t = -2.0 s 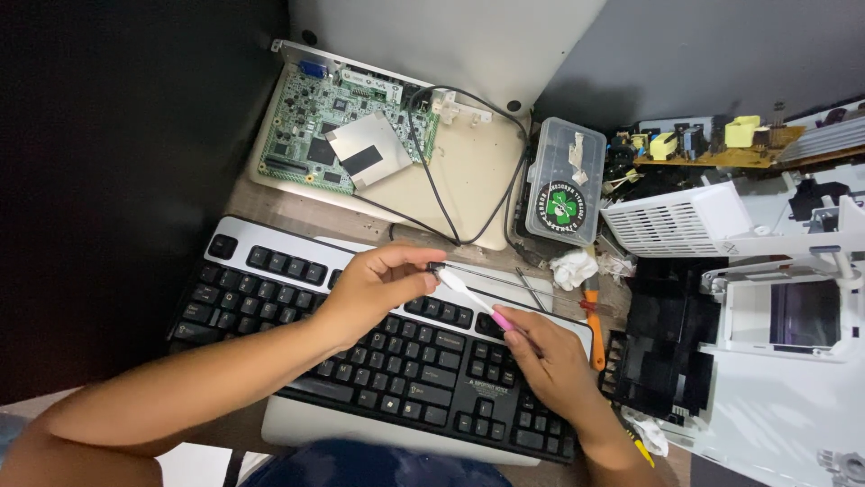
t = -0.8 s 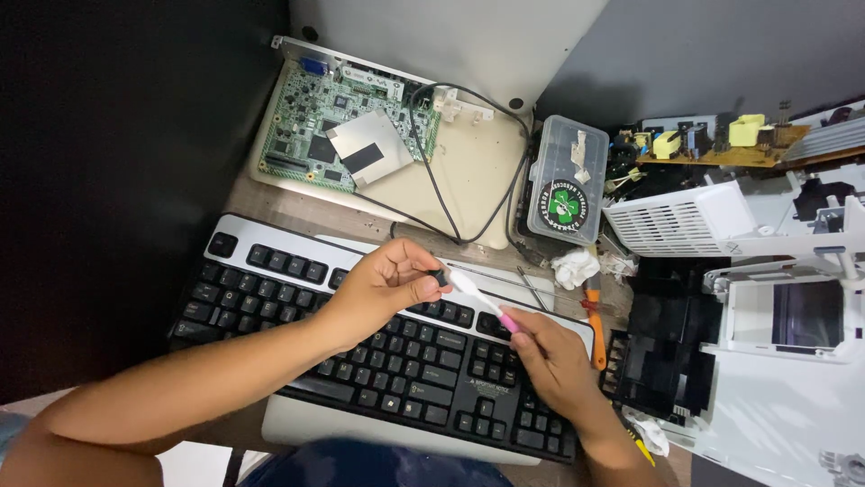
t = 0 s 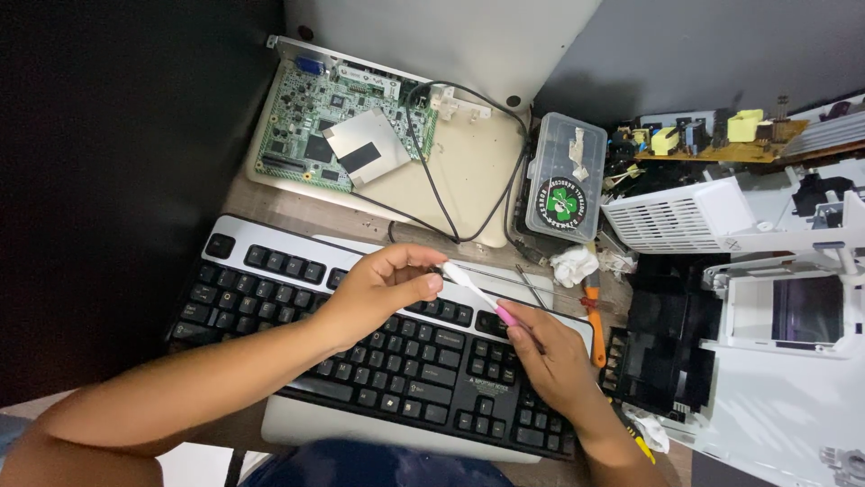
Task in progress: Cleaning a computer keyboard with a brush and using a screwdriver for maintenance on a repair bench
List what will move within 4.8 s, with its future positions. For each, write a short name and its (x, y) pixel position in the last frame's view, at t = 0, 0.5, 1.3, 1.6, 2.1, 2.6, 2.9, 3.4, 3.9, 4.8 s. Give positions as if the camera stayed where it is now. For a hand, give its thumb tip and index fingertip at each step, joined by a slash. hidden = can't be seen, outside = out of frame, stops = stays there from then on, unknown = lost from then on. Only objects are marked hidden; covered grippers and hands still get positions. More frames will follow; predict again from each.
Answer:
left hand: (436, 284)/(442, 263) (436, 287)/(437, 271) (436, 289)/(438, 266) (432, 280)/(442, 258) (433, 284)/(445, 267) (425, 270)/(442, 250) (431, 280)/(444, 251) (433, 291)/(450, 247) (431, 292)/(447, 246) (422, 275)/(439, 249)

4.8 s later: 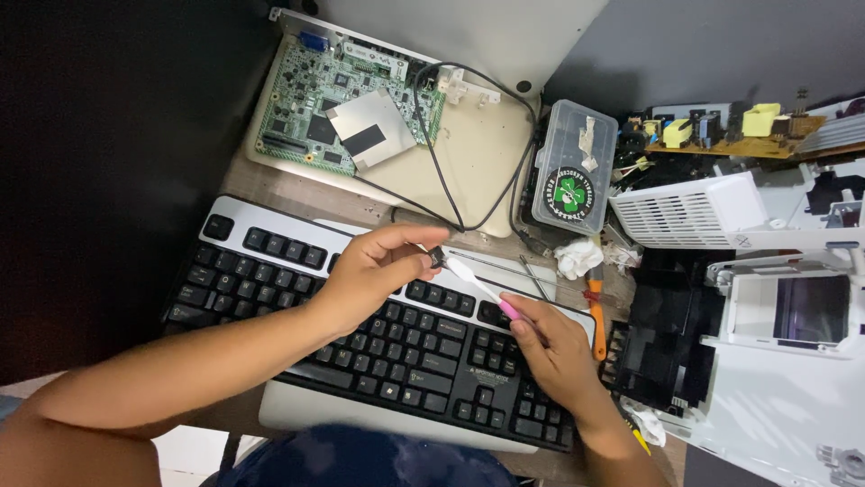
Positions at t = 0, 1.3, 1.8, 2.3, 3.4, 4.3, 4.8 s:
black keycap: (437, 256) (440, 273) (441, 269) (437, 264) (436, 266) (440, 267) (438, 257)
left hand: (427, 263)/(444, 237) (436, 279)/(452, 222) (436, 279)/(445, 222) (436, 280)/(441, 213) (427, 272)/(432, 201) stops

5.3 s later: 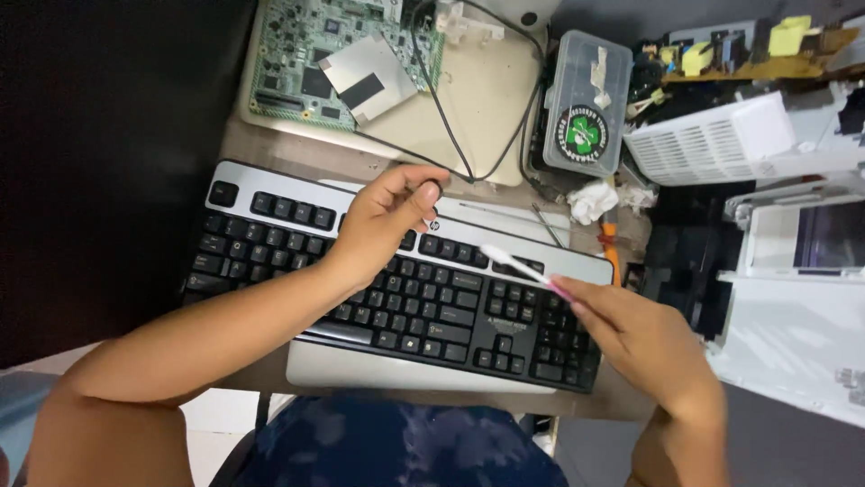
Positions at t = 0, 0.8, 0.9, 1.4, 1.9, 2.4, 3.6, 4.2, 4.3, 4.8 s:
pink and white toothbrush: (557, 287) (572, 313) (629, 275) (562, 312) (582, 272) (553, 324) (550, 316) (554, 202) (557, 211) (557, 211)
black keycap: (435, 189) hidden hidden hidden hidden hidden hidden hidden (482, 262) (478, 263)
left hand: (432, 190)/(444, 179) (470, 276)/(477, 264) (470, 277)/(476, 264) (471, 269)/(479, 257) (475, 262)/(477, 254) (470, 271)/(478, 258) (472, 273)/(475, 262) (478, 269)/(491, 254) (478, 272)/(494, 249) (470, 268)/(488, 244)
right hand: (578, 305)/(556, 275) (605, 345)/(592, 300) (636, 327)/(624, 284) (592, 329)/(574, 292) (591, 295)/(586, 300) (584, 338)/(567, 302) (583, 338)/(567, 315) (546, 239)/(541, 220) (521, 253)/(516, 228) (478, 274)/(489, 232)

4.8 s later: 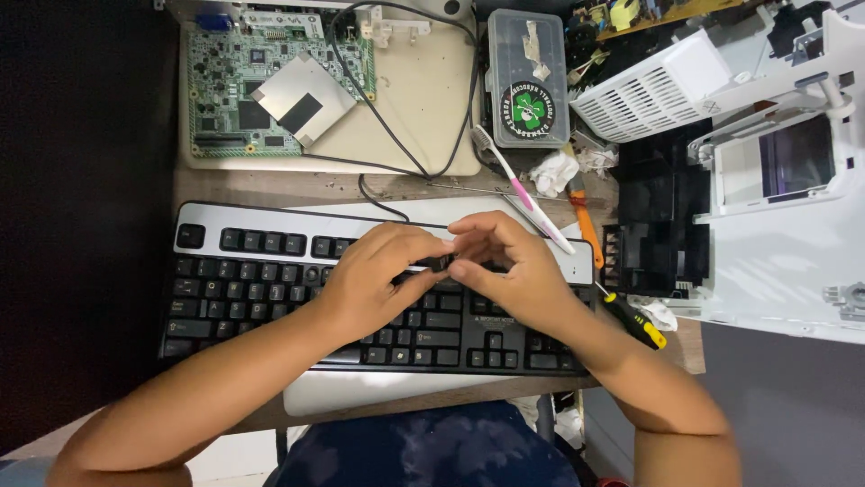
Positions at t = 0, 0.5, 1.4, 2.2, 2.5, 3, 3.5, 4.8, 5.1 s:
black keycap: (445, 262) (468, 250) (478, 256) hidden hidden (485, 266) stops
long thin screwdriver with red handle: (511, 193) (511, 193) (511, 193) (511, 193) (511, 193) (511, 193) (672, 249) (563, 309) (536, 338)
left hand: (439, 269)/(450, 243) (445, 271)/(459, 243) (443, 278)/(447, 264) (443, 283)/(449, 268) (444, 284)/(449, 271) (450, 303)/(457, 266) (479, 349)/(485, 261) (464, 265)/(456, 258) (461, 262)/(451, 260)
right hand: (449, 273)/(452, 229) (472, 257)/(469, 231) (490, 265)/(478, 253) (469, 296)/(474, 254) (483, 292)/(479, 257) (554, 211)/(553, 197) (687, 268)/(686, 250) (637, 362)/(590, 314) (550, 347)/(563, 362)

